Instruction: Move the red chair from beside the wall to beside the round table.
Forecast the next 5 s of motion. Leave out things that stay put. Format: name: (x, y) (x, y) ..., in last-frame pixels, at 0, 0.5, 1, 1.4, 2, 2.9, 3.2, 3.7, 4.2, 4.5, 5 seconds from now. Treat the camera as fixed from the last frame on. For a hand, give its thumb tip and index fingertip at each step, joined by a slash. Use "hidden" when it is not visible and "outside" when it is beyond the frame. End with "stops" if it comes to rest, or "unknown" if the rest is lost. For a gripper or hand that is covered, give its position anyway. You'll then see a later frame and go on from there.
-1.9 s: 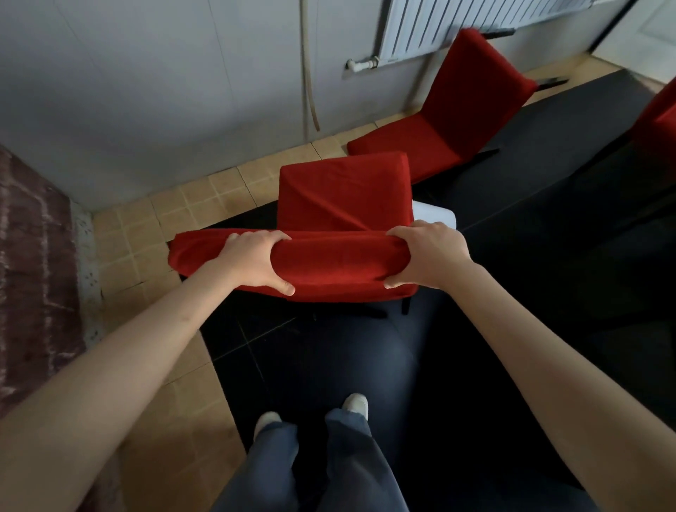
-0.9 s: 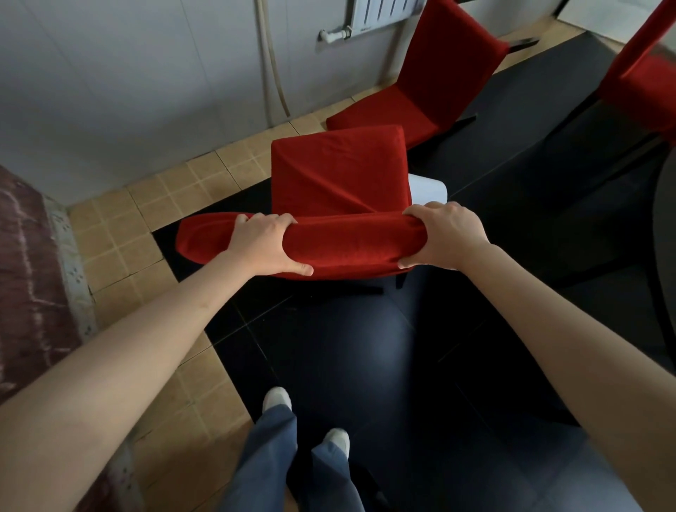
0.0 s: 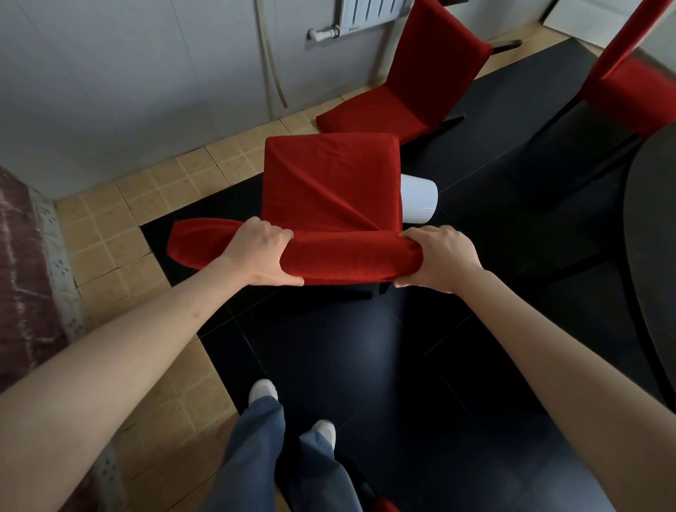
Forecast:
red covered chair: (325, 216) (332, 269) (324, 307) (294, 356) (259, 424) (299, 332) stops
left hand: (309, 280)/(282, 248) (314, 334)/(287, 296) (294, 375)/(273, 328) (264, 433)/(247, 376) (217, 511)/(209, 433) (291, 429)/(295, 350) (359, 374)/(355, 309) (459, 247)/(433, 204) (486, 194)/(460, 163) (491, 141)/(468, 116) (492, 84)/(466, 62)
right hand: (391, 287)/(400, 239) (397, 353)/(408, 306) (382, 403)/(396, 348) (359, 468)/(380, 402) outside/(353, 478) (378, 499)/(424, 415) (433, 427)/(468, 366) (535, 276)/(541, 228) (554, 212)/(557, 179) (559, 146)/(565, 116) (545, 81)/(542, 51)

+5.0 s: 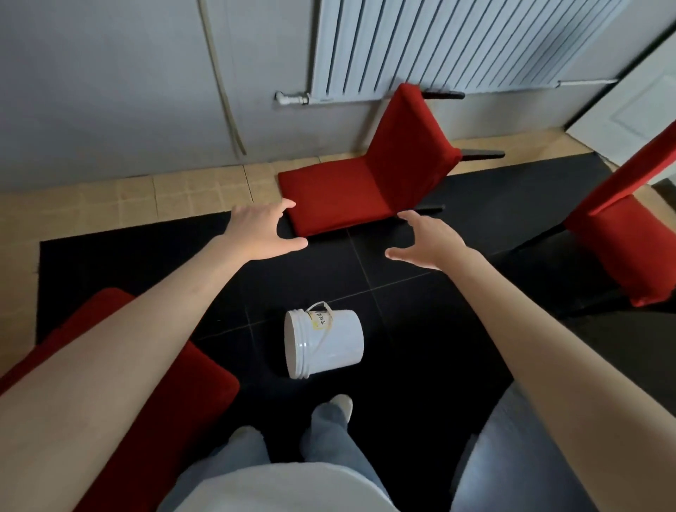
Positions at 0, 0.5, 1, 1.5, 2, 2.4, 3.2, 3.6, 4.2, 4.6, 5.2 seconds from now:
left hand: (306, 238)/(293, 201) (292, 194)/(275, 157) (238, 166)/(218, 132) (212, 156)/(188, 125) (263, 134)/(244, 104) (317, 116)/(301, 95) (345, 116)/(329, 105) (354, 163)/(338, 155) (342, 218)/(324, 214) (338, 218)/(318, 223) (333, 213)/(316, 231)
right hand: (384, 251)/(400, 210) (371, 220)/(382, 175) (363, 198)/(379, 156) (338, 176)/(350, 129) (348, 157)/(356, 118) (374, 138)/(378, 111) (375, 128)/(376, 113) (372, 169)/(372, 158) (358, 211)/(370, 204) (359, 211)/(378, 210) (357, 210)/(381, 214)

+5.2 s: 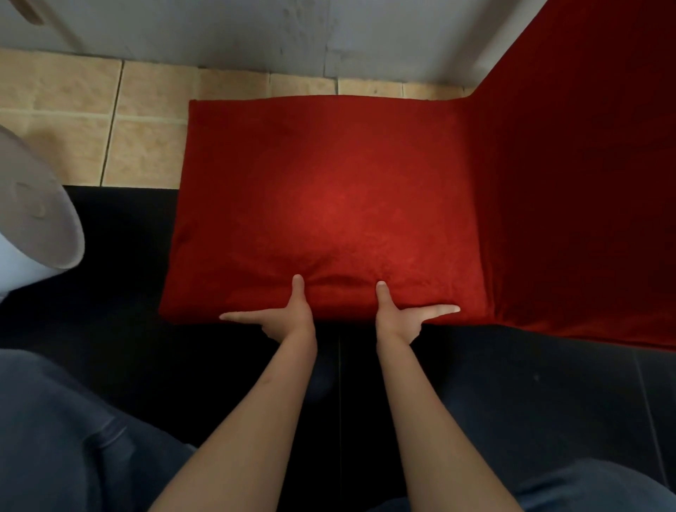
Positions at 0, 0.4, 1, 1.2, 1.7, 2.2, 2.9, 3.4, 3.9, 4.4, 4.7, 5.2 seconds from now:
red covered chair: (465, 206) (461, 204) (459, 205) (460, 207) (462, 212) (460, 249) (477, 292) (470, 331) (455, 414) (521, 409) (525, 340) (533, 345)
left hand: (299, 272)/(226, 318) (306, 281)/(228, 321) (305, 280)/(228, 321) (304, 279)/(228, 321) (301, 280)/(223, 327) (262, 320)/(162, 381) (214, 395)/(144, 444) unknown
right hand: (380, 279)/(458, 313) (379, 282)/(453, 319) (378, 281)/(450, 324) (379, 281)/(449, 322) (380, 285)/(451, 327) (366, 332)/(461, 388) (353, 403)/(491, 485) unknown

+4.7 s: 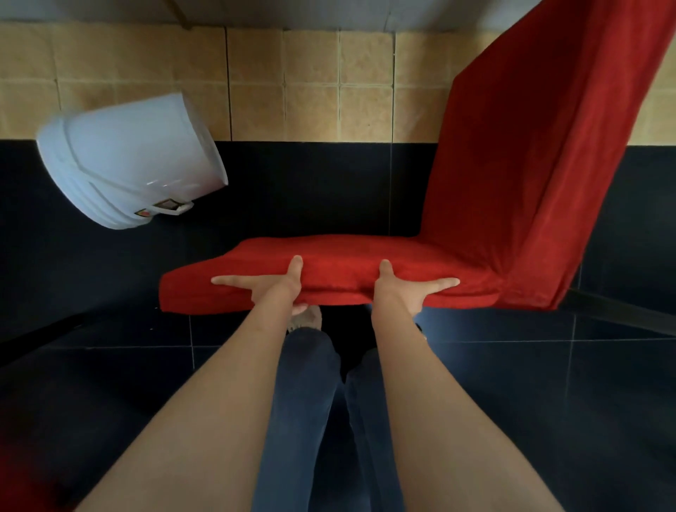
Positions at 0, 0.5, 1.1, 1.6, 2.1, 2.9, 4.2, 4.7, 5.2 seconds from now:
red covered chair: (465, 248) (465, 249) (468, 254) (404, 262) (381, 259) (394, 261) (567, 275) hidden hidden
left hand: (299, 254)/(262, 283) (293, 250)/(236, 281) (299, 253)/(217, 272) (222, 301)/(195, 254) (225, 310)/(210, 251) (221, 316)/(209, 272) (219, 384)/(157, 305) unknown
right hand: (385, 258)/(456, 285) (385, 254)/(459, 279) (392, 263)/(463, 267) (280, 275)/(310, 222) (262, 308)/(268, 243) (270, 300)/(288, 260) (369, 308)/(409, 255) (667, 451)/outside unknown

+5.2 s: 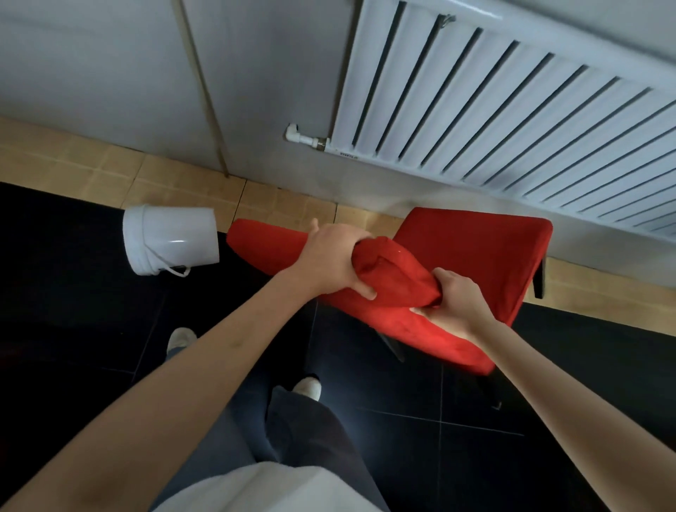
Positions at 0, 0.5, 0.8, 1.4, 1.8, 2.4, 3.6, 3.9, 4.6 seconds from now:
red covered chair: (428, 280) (478, 289) (499, 304) (529, 322) (560, 340) (574, 347) (603, 395) (581, 376) (483, 277)
left hand: (381, 300)/(373, 256) (467, 323)/(461, 264) (478, 352)/(497, 273) (503, 364)/(503, 303) (547, 400)/(561, 327) (531, 383)/(548, 325) (573, 396)/(588, 343) (528, 351)/(549, 308) (432, 212)/(470, 193)
right hand: (412, 309)/(431, 295) (468, 327)/(489, 316) (499, 343)/(519, 335) (585, 423)/(600, 352) (640, 448)/outside outside outside (605, 474)/(658, 464) (462, 313)/(516, 333)

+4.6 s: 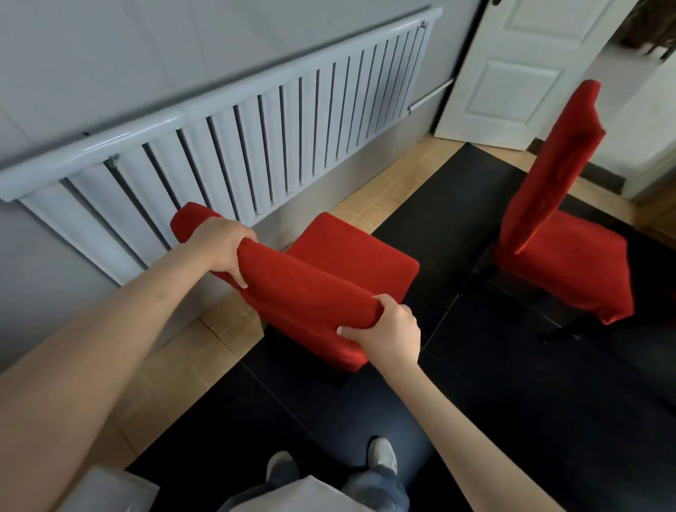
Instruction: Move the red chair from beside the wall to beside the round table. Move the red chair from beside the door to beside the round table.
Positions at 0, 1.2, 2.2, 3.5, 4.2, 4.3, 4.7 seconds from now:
left hand: (253, 292)/(260, 253) (283, 263)/(296, 233) (542, 243)/(540, 234) (608, 102)/(618, 90) (597, 98)/(611, 95) (595, 99)/(609, 98) (597, 105)/(603, 110)
right hand: (335, 326)/(370, 296) (351, 303)/(367, 285) (603, 277)/(602, 281) (618, 137)/(632, 137) (602, 121)/(615, 128) (602, 120)/(615, 128) (592, 119)/(611, 131)

